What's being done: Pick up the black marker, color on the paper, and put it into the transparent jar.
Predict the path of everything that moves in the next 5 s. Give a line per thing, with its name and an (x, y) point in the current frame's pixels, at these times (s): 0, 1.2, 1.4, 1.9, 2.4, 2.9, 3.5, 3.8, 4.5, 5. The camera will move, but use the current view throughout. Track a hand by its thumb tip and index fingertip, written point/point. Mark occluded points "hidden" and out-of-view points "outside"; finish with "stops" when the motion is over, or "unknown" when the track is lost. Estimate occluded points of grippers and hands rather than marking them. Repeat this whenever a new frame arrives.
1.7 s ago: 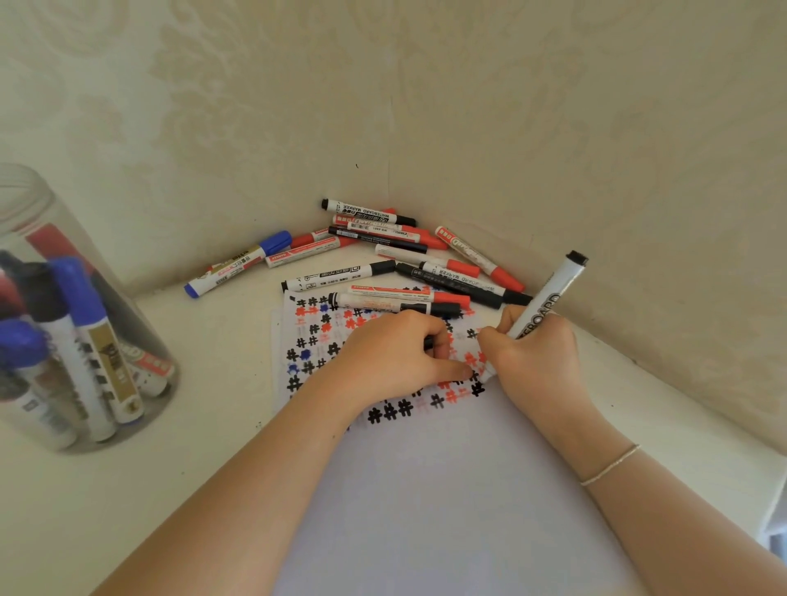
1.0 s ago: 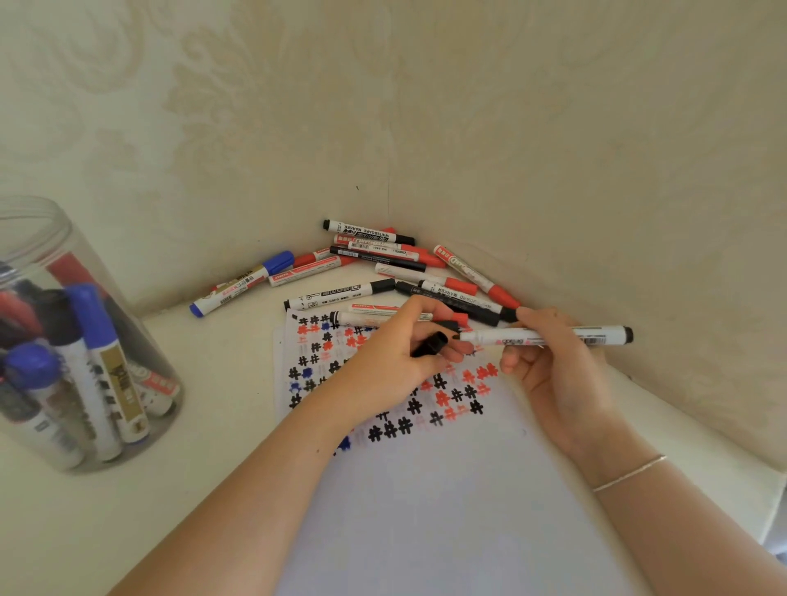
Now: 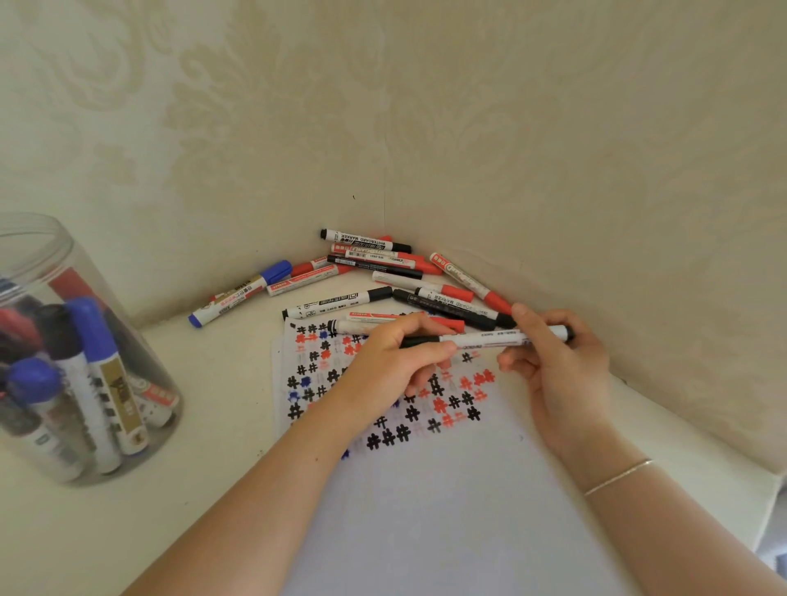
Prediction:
black whiteboard marker: (488, 339) (129, 112) outside outside hidden hidden hidden hidden hidden hidden
black marker with striped end: (366, 328) (366, 328) (311, 321) (25, 178) (119, 179) (203, 182) (270, 126) (389, 171) (552, 341) (540, 344)
left hand: (452, 346)/(460, 344) (100, 71)/(23, 7) outside outside (50, 340)/(65, 374) (83, 108)/(72, 133) (303, 217)/(329, 231) (332, 235)/(305, 239) (471, 379)/(463, 379) (478, 384)/(463, 379)
right hand: (517, 306)/(534, 324) (359, 320)/(355, 300) (340, 320)/(324, 296) (131, 217)/(124, 199) (195, 214)/(182, 183) (247, 173)/(244, 174) (263, 174)/(309, 187) (357, 171)/(392, 191) (507, 336)/(513, 348) (499, 357)/(524, 362)

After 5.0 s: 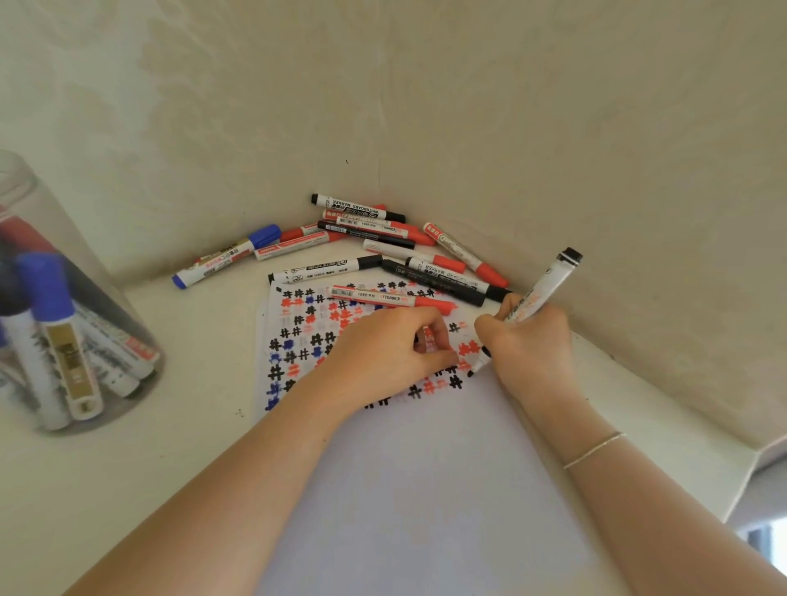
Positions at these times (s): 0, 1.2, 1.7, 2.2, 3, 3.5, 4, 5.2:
black marker with striped end: (526, 310) (536, 311) (528, 312) (534, 312) (569, 309) (536, 312) (504, 317) (395, 244)
left hand: (464, 353)/(449, 347) (462, 350)/(447, 345) (461, 350)/(446, 343) (462, 351)/(447, 343) (460, 346)/(448, 337) (435, 337)/(451, 297) (445, 347)/(449, 319) (368, 209)/(359, 232)
right hand: (486, 327)/(511, 332) (477, 326)/(502, 342) (479, 331)/(503, 347) (476, 329)/(495, 346) (488, 287)/(514, 317) (511, 281)/(519, 301) (502, 283)/(487, 309) (446, 203)/(436, 232)

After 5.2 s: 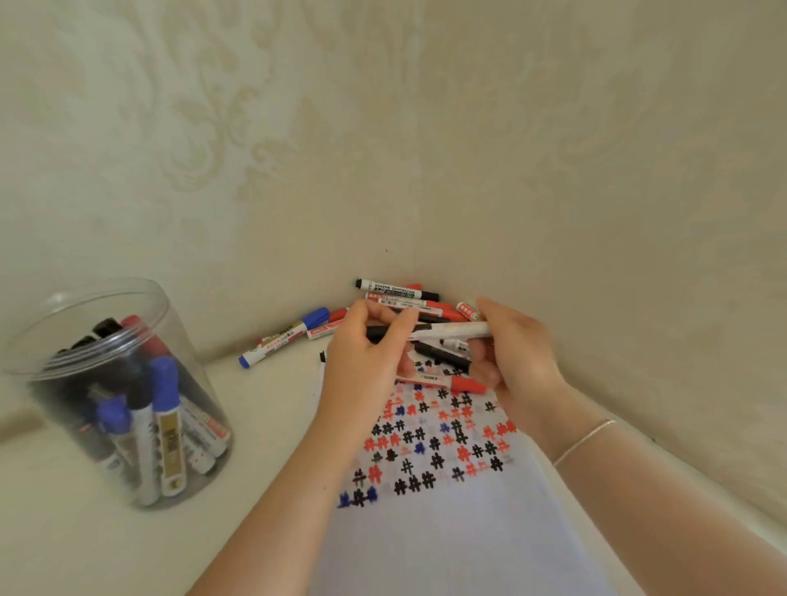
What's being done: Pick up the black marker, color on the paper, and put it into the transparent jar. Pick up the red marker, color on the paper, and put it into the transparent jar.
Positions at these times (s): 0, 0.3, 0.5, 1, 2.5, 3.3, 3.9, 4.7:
black marker with striped end: (433, 332) (312, 264) (213, 236) (33, 217) (191, 375) stops
red whiteboard marker: (430, 381) (413, 375) (373, 359) (202, 272) (261, 303) (363, 275) (549, 322) (568, 400)
left hand: (411, 307)/(403, 324) (303, 235)/(278, 241) (201, 197)/(132, 184) outside (129, 220)/(167, 225) (371, 305)/(378, 330) (449, 359)/(423, 374) (512, 430)/(479, 426)
right hand: (477, 296)/(470, 323) (422, 367)/(418, 361) (366, 353)/(369, 343) (245, 283)/(230, 280) (275, 291)/(283, 287) (344, 285)/(354, 302) (519, 290)/(517, 312) (525, 404)/(544, 407)

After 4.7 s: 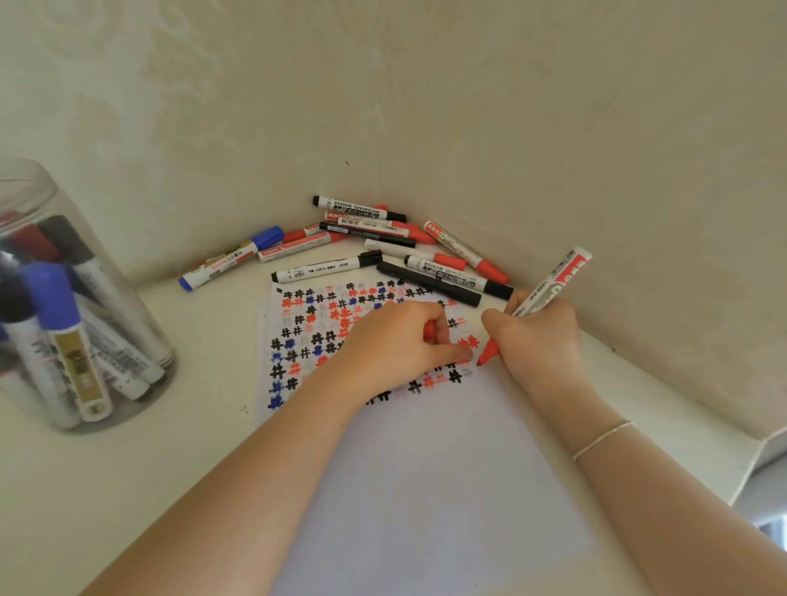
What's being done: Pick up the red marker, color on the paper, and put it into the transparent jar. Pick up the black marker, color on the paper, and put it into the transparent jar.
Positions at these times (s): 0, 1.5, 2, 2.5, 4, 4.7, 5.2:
red whiteboard marker: (535, 305) (526, 309) (555, 305) (509, 317) (204, 79) (21, 169) (124, 294)
black whiteboard marker: (327, 267) (327, 267) (327, 267) (327, 267) (327, 267) (248, 205) (232, 226)
left hand: (476, 347)/(443, 345) (478, 348)/(447, 347) (455, 319)/(466, 304) (466, 332)/(471, 311) outside outside (48, 234)/(49, 227)
right hand: (492, 321)/(511, 321) (491, 325)/(507, 329) (540, 278)/(533, 285) (504, 290)/(517, 309) (258, 53)/(229, 130) (217, 209)/(210, 185) (179, 171)/(191, 158)

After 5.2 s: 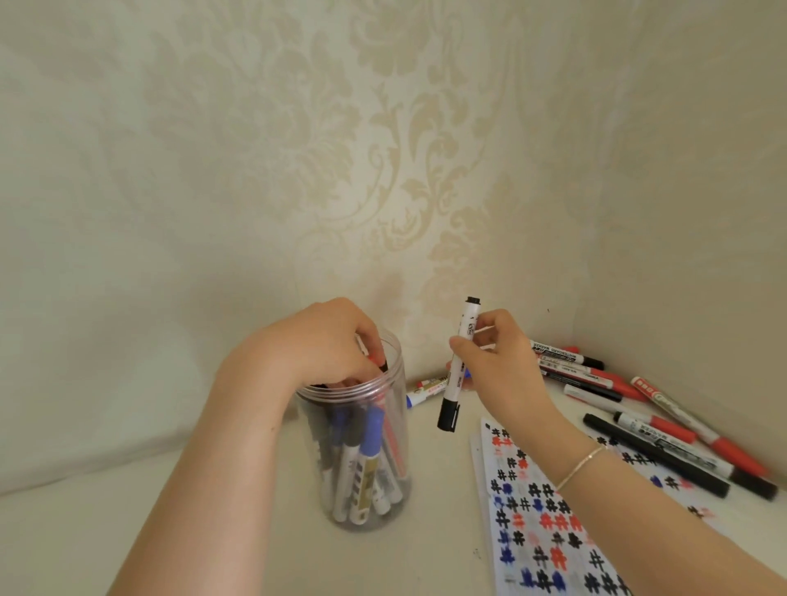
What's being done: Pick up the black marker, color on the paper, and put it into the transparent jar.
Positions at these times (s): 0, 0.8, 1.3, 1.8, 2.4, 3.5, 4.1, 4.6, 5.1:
black whiteboard marker: (460, 364) (536, 347) (593, 364) (740, 363) (664, 493) (580, 538) (583, 537) (628, 531) (632, 524)
left hand: (383, 378)/(385, 374) (528, 382)/(508, 390) (568, 380)/(580, 406) (547, 422)/(532, 419) (540, 503)/(537, 477) (515, 575)/(546, 499) (514, 580)/(545, 503) (508, 557)/(547, 502) (523, 510)/(549, 446)
right hand: (453, 332)/(464, 324) (534, 326)/(543, 328) (549, 344)/(546, 363) (686, 334)/(664, 344) (587, 487)/(593, 497) (527, 541)/(537, 566) (534, 544)/(548, 569) (544, 502)/(560, 533) (592, 484)/(595, 498)

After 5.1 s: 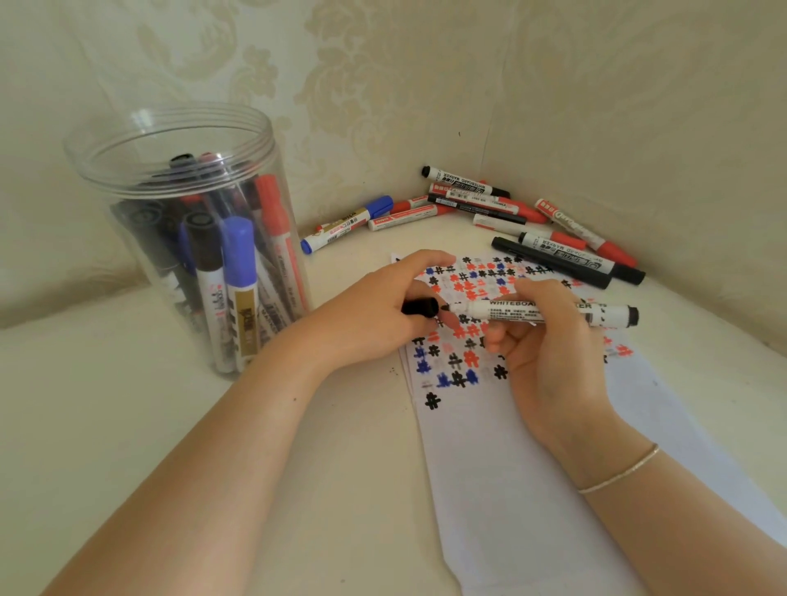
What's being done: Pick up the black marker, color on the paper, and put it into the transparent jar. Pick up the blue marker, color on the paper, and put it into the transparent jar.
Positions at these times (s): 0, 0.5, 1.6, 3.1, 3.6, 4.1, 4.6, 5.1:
black whiteboard marker: (541, 313) (502, 308) (478, 212) hidden hidden hidden hidden hidden
blue whiteboard marker: (347, 225) (347, 225) (347, 225) (363, 157) (435, 114) (480, 126) (559, 262) (502, 318)
left hand: (438, 325)/(464, 259) (444, 337)/(471, 301) (465, 185)/(459, 138) (260, 124)/(256, 145) (420, 147)/(406, 162) (478, 149)/(482, 187) (426, 275)/(417, 284) (442, 369)/(438, 321)
right hand: (507, 284)/(511, 294) (488, 276)/(471, 297) (491, 215)/(529, 243) (368, 137)/(373, 137) (420, 116)/(435, 117) (424, 127)/(447, 158) (460, 267)/(481, 272) (448, 337)/(473, 340)

